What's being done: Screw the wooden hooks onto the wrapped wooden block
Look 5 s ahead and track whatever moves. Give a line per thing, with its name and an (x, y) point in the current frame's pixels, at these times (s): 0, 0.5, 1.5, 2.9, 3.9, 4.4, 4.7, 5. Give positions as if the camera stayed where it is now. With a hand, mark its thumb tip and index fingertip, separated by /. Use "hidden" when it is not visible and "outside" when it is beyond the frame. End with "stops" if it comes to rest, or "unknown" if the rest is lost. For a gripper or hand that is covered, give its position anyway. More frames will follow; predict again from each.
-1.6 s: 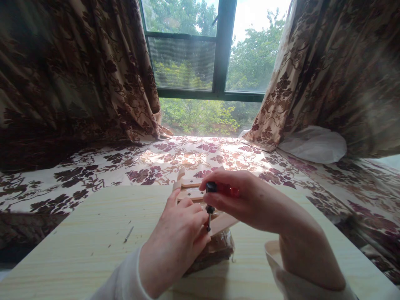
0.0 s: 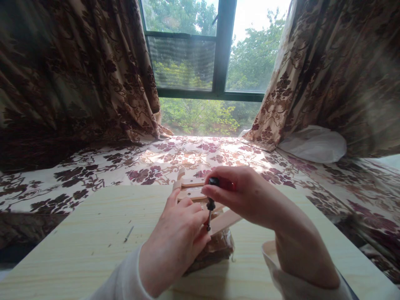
black-handled screwdriver: (211, 201) (211, 204) (209, 212) (217, 224) hidden hidden hidden (216, 221)
wooden hook: (211, 227) (212, 227) (211, 229) (203, 247) (205, 253) hidden hidden hidden
small dark screw: (208, 227) (208, 229) hidden (210, 246) (211, 248) hidden hidden hidden
left hand: (208, 229)/(206, 232) (207, 228)/(207, 228) (207, 229)/(206, 236) (176, 258)/(181, 235) (198, 267)/(208, 250) (216, 245)/(217, 236) (218, 241)/(220, 231) (218, 243)/(222, 233)
right hand: (206, 189)/(208, 194) (205, 192)/(214, 199) (212, 201)/(217, 208) (218, 213)/(226, 220) (217, 232)/(228, 245) (227, 246)/(234, 257) (224, 237)/(229, 245) (225, 226)/(217, 227)

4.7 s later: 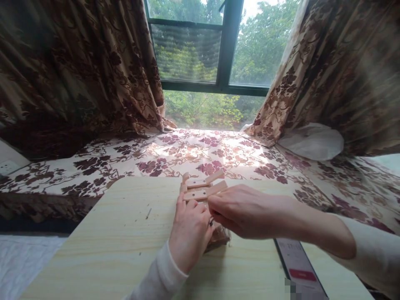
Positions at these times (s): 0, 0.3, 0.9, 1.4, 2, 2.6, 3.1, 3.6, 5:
right hand: (219, 217)/(223, 221) (220, 210)/(215, 211) (223, 212)/(215, 211) (219, 209)/(218, 212) (210, 203)/(212, 206) (217, 207)/(219, 206) (218, 208)/(219, 209) (219, 206)/(221, 211) (214, 209)/(213, 215)

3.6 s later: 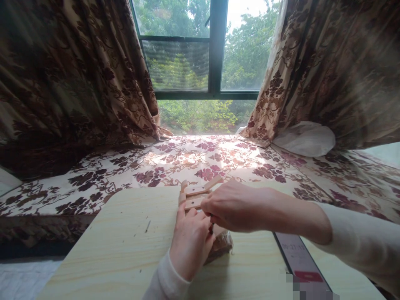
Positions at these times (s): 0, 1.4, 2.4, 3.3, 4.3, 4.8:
right hand: (217, 213)/(219, 218) (212, 217)/(212, 223) (216, 219)/(217, 224) (218, 219)/(215, 217) stops

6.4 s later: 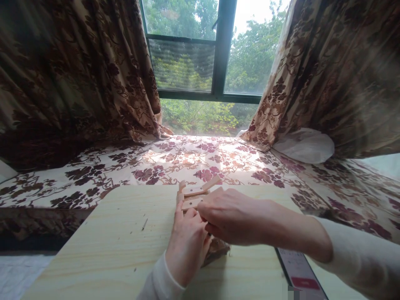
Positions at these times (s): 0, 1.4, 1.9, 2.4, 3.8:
wooden hook: hidden hidden hidden (203, 239) (214, 235)

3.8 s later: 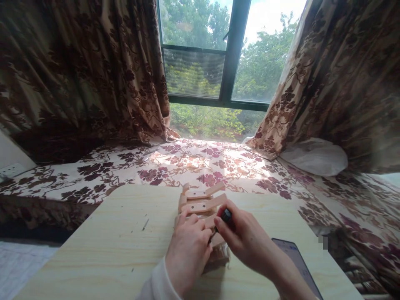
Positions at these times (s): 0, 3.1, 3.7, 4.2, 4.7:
black-handled screwdriver: (221, 223) hidden (210, 220) hidden hidden
right hand: (217, 221)/(219, 224) (206, 217)/(207, 215) (209, 227)/(209, 223) (214, 223)/(211, 221) (210, 218)/(213, 219)

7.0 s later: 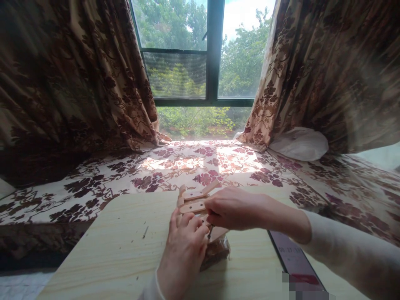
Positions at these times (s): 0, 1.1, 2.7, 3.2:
wooden hook: (212, 234) (201, 240) (201, 240) (203, 238)
left hand: (204, 235)/(211, 233) (177, 250)/(186, 234) unknown

